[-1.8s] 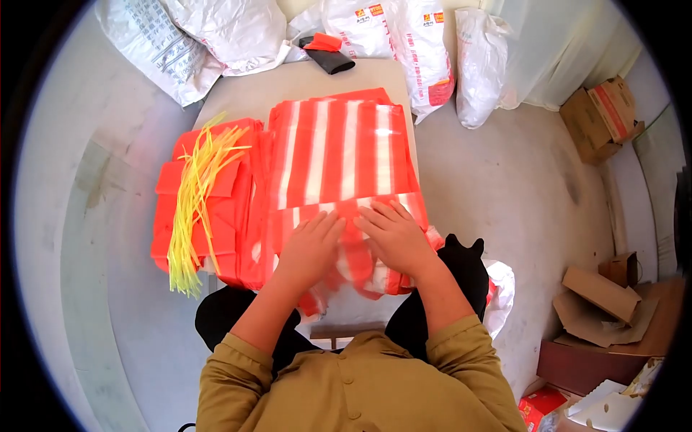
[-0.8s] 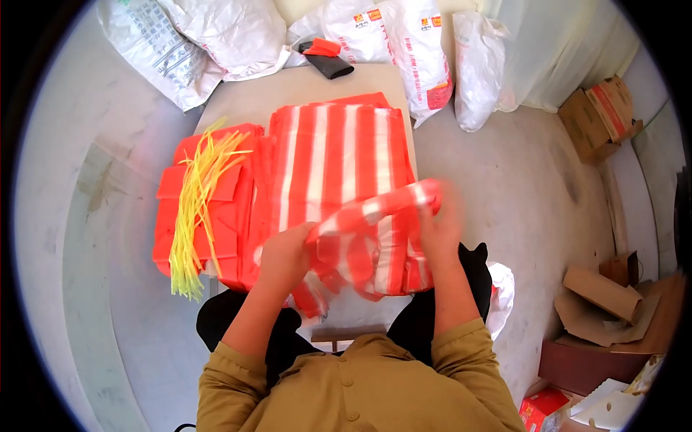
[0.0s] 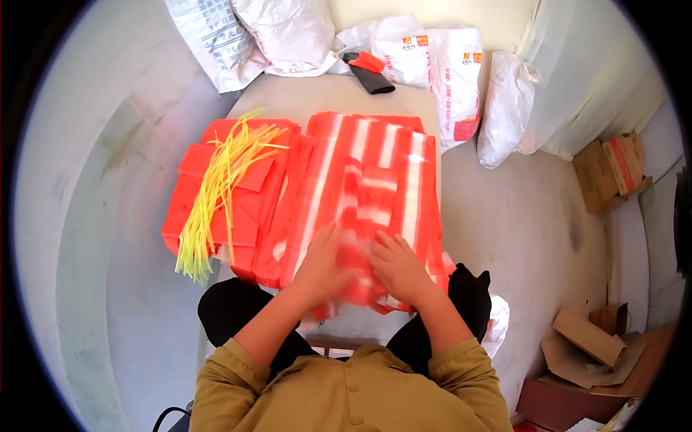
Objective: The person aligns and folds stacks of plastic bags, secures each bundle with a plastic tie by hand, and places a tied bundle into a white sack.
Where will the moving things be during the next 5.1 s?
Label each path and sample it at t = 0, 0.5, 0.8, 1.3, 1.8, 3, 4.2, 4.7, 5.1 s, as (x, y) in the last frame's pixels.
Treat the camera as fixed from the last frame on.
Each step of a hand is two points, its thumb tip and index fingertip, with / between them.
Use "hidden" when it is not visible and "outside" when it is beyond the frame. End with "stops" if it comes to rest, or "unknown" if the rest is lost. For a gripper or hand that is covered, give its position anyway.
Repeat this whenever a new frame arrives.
red and white striped plastic bag bundle: (365, 229) (367, 217) (369, 219) (360, 215) (364, 220) (359, 218) (352, 224) stops
left hand: (354, 273)/(335, 222) (351, 256)/(347, 214) (348, 256)/(355, 224) (365, 266)/(363, 230) (370, 273)/(369, 238) (373, 272)/(373, 237) (360, 294)/(366, 278) (336, 258)/(325, 227) (334, 268)/(325, 230)
right hand: (378, 270)/(370, 256) (364, 242)/(364, 237) (369, 212)/(367, 207) (364, 188)/(362, 166) (352, 193)/(353, 170) (351, 177)/(351, 176) (347, 237)/(377, 188) (352, 228)/(390, 195) (344, 247)/(381, 208)

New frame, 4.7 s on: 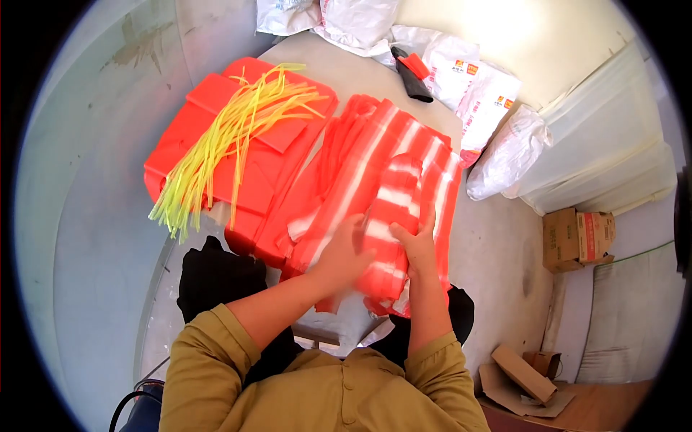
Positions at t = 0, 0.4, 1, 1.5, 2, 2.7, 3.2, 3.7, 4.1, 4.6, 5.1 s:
yellow plastic tie: hidden hidden (237, 165) (242, 170) (321, 179) (337, 192) (409, 232) (408, 231) (417, 232) (413, 213) (418, 221)
left hand: (366, 253)/(361, 217) (368, 264)/(364, 221) (264, 201)/(243, 179) (245, 207)/(238, 205) (362, 224)/(353, 238) (375, 242)/(371, 221) (359, 232)/(360, 204) (340, 194)/(339, 190) (360, 202)/(366, 198) (362, 213)/(365, 209) (367, 201)/(364, 196)
right hand: (391, 227)/(427, 204) (378, 244)/(417, 215) (397, 245)/(416, 220) (405, 240)/(418, 223) (404, 238)/(406, 225) (405, 239)/(414, 221) (450, 243)/(454, 230) (424, 237)/(426, 237) (430, 240)/(423, 243) (427, 210)/(416, 208) (447, 229)/(438, 218)

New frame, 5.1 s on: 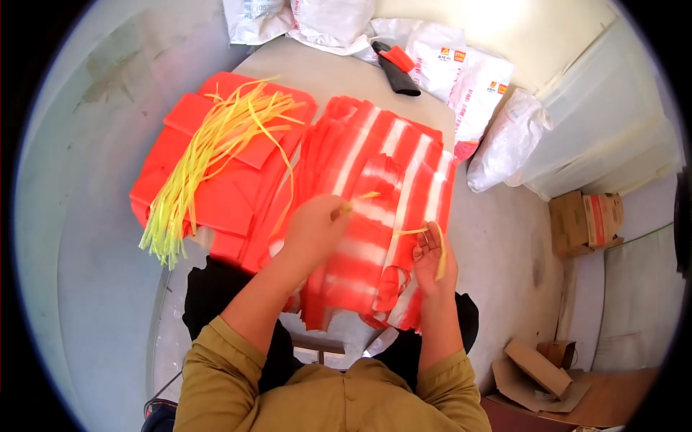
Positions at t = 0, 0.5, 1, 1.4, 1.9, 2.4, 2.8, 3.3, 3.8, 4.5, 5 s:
yellow plastic tie: (404, 232) (402, 230) (387, 224) (399, 234) (385, 214) (372, 225) (371, 214) (366, 225) (368, 220) (362, 223) (368, 222)
left hand: (346, 216)/(343, 210) (353, 222)/(357, 217) (358, 226)/(360, 219) (339, 209)/(339, 204) (351, 218)/(359, 209) (356, 223)/(367, 207) (354, 220)/(355, 210) (361, 227)/(358, 222) (355, 218)/(358, 213) (329, 214)/(323, 215) (352, 226)/(349, 227)
right hand: (441, 235)/(430, 224) (414, 231)/(412, 212) (398, 228)/(394, 214) (427, 226)/(425, 218) (390, 220)/(384, 203) (357, 221)/(353, 208) (365, 222)/(361, 211) (376, 227)/(370, 214) (372, 222)/(371, 215) (385, 229)/(386, 215) (368, 217)/(365, 225)

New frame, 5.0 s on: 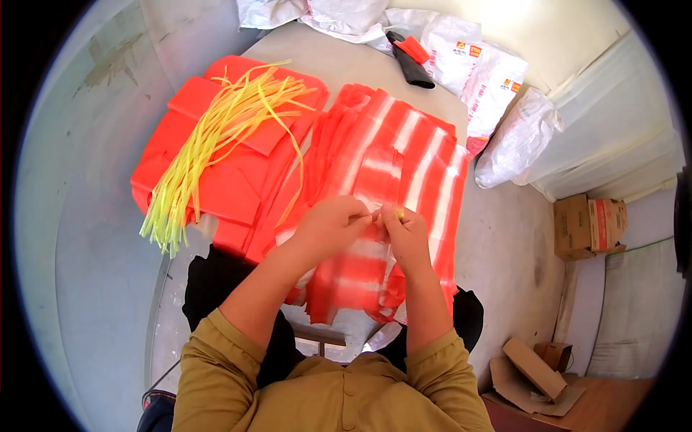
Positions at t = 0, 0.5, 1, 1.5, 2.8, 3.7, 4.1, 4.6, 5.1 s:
red and white striped plastic bag bundle: (368, 222) (368, 222) (368, 222) (368, 222) (368, 222) (366, 234) (382, 245) (390, 242) (389, 240)
yellow plastic tie: (381, 215) (393, 221) (389, 212) (378, 216) (375, 222) (375, 224) (383, 235) (389, 229) (384, 229)
left hand: (365, 220)/(361, 220) (375, 221)/(381, 218) (370, 220)/(368, 215) (371, 221)/(367, 219) (358, 209)/(355, 208) (366, 222)/(371, 219) (376, 253)/(373, 230) (382, 270)/(376, 237) (375, 269)/(371, 235)
right hand: (381, 210)/(377, 219) (374, 221)/(371, 216) (379, 221)/(378, 215) (377, 223)/(377, 205) (386, 235)/(392, 222) (404, 245)/(415, 212) (405, 240)/(420, 220) (401, 242)/(399, 225) (398, 219)/(387, 209)

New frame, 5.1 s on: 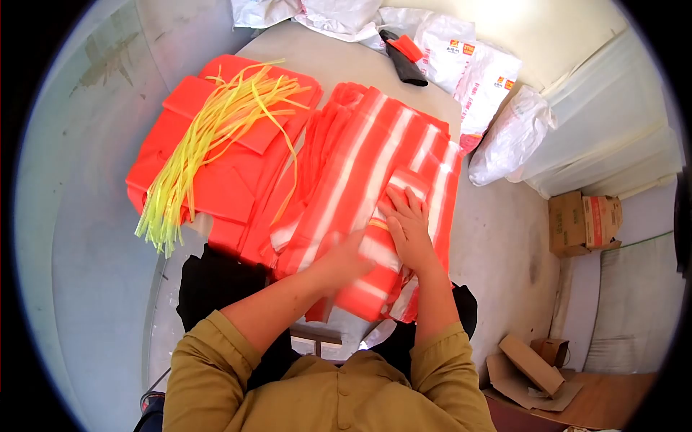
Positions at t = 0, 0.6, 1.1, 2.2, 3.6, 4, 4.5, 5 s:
red and white striped plastic bag bundle: (385, 235) (402, 251) (507, 327) (426, 349) (437, 346) (443, 349) (457, 343) (457, 343)
yellow plastic tie: (379, 225) (402, 237) (496, 301) (420, 346) (425, 346) (427, 349) hidden hidden
left hand: (372, 265)/(367, 232) (386, 286)/(375, 243) (403, 334)/(401, 317) (309, 330)/(305, 321) (294, 328)/(291, 320) (298, 327)/(295, 319) (306, 325)/(302, 315) (312, 327)/(307, 317)
right hand: (394, 215)/(382, 205) (397, 295)/(409, 268) (501, 352)/(502, 318) (403, 367)/(412, 363) (401, 354)/(417, 353) (405, 361)/(415, 356) (435, 342)/(438, 338) (433, 315)/(436, 304)

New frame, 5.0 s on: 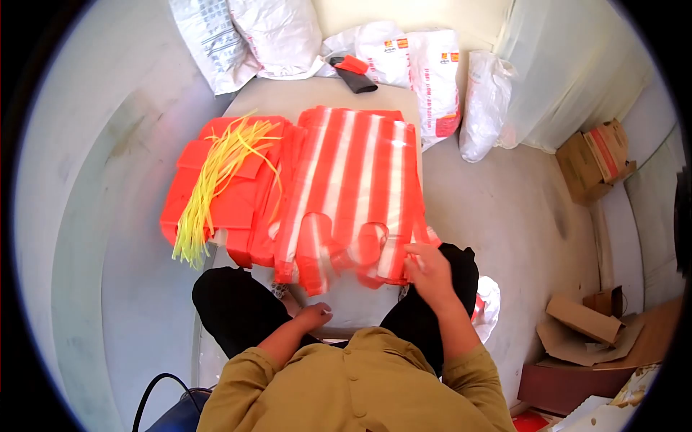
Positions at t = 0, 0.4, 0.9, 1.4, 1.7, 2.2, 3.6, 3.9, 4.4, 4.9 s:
left hand: (331, 316)/(328, 310) (340, 323)/(340, 319) (327, 294)/(336, 286) (278, 201)/(282, 190) (288, 183)/(287, 177) (289, 239)/(280, 214) (331, 251)/(344, 240) (335, 241)/(338, 236) (334, 230)/(335, 229) (331, 221)/(336, 224)
right hand: (412, 260)/(410, 248) (357, 239)/(349, 224) (361, 212)/(358, 214) (366, 202)/(360, 203) (372, 198)/(366, 199) (364, 221)/(361, 217) (355, 256)/(351, 252) (397, 236)/(403, 221) (417, 228)/(426, 214) (424, 221)/(425, 208)

